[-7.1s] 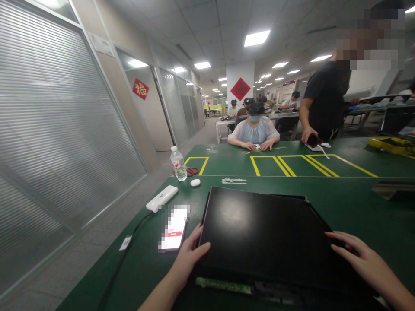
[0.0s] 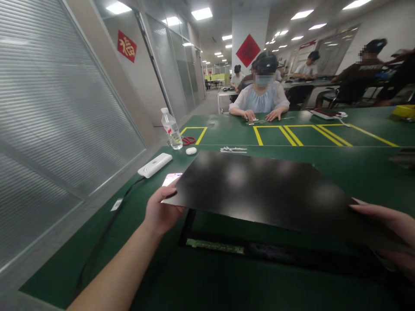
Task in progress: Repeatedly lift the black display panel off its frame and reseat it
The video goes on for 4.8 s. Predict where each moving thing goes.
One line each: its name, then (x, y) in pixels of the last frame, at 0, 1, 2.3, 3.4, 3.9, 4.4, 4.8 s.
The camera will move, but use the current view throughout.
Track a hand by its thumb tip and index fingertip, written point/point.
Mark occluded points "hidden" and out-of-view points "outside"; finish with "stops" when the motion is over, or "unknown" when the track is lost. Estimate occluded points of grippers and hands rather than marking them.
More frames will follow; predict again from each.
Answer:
black display panel: (261, 187) (261, 193) (264, 198) stops
left hand: (177, 189)/(189, 171) (192, 198)/(201, 174) (195, 206)/(204, 186) (200, 195)/(201, 183) stops

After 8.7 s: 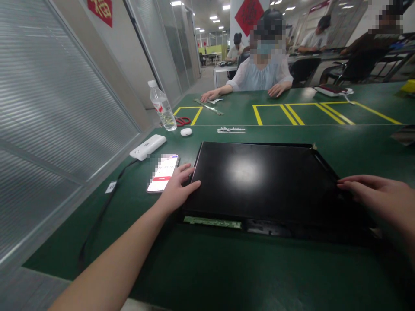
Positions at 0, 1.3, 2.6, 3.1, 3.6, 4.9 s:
left hand: (200, 181)/(199, 169) (201, 184)/(200, 173) (204, 213)/(209, 201) (203, 212)/(213, 204) (202, 192)/(206, 182) (195, 175)/(198, 167)
right hand: (346, 183)/(341, 187) (349, 181)/(345, 185) (329, 187)/(324, 180) (329, 186)/(323, 184) (336, 183)/(330, 181) (337, 183)/(336, 185)

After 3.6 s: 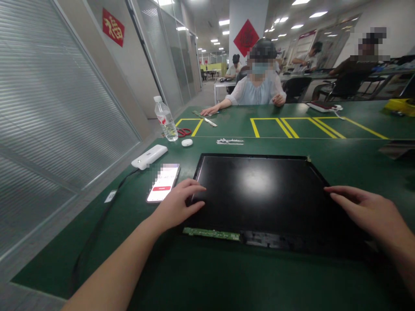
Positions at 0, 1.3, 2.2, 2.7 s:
left hand: (202, 203)/(205, 192) (195, 185)/(198, 178) (201, 189)/(193, 174) (200, 188)/(201, 180)

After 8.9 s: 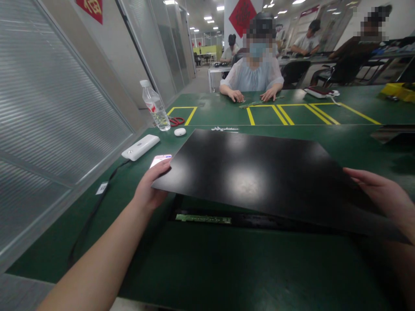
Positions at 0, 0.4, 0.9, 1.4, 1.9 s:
black display panel: (259, 171) (243, 164) (246, 167) (243, 165) (249, 171)
left hand: (174, 165)/(179, 161) (165, 161)/(171, 155) (177, 166)/(177, 162) (169, 163)/(172, 158) (185, 170)/(183, 167)
right hand: (340, 172)/(329, 171) (347, 168)/(327, 161) (333, 173)/(323, 169) (335, 172)/(323, 166) (337, 170)/(326, 168)

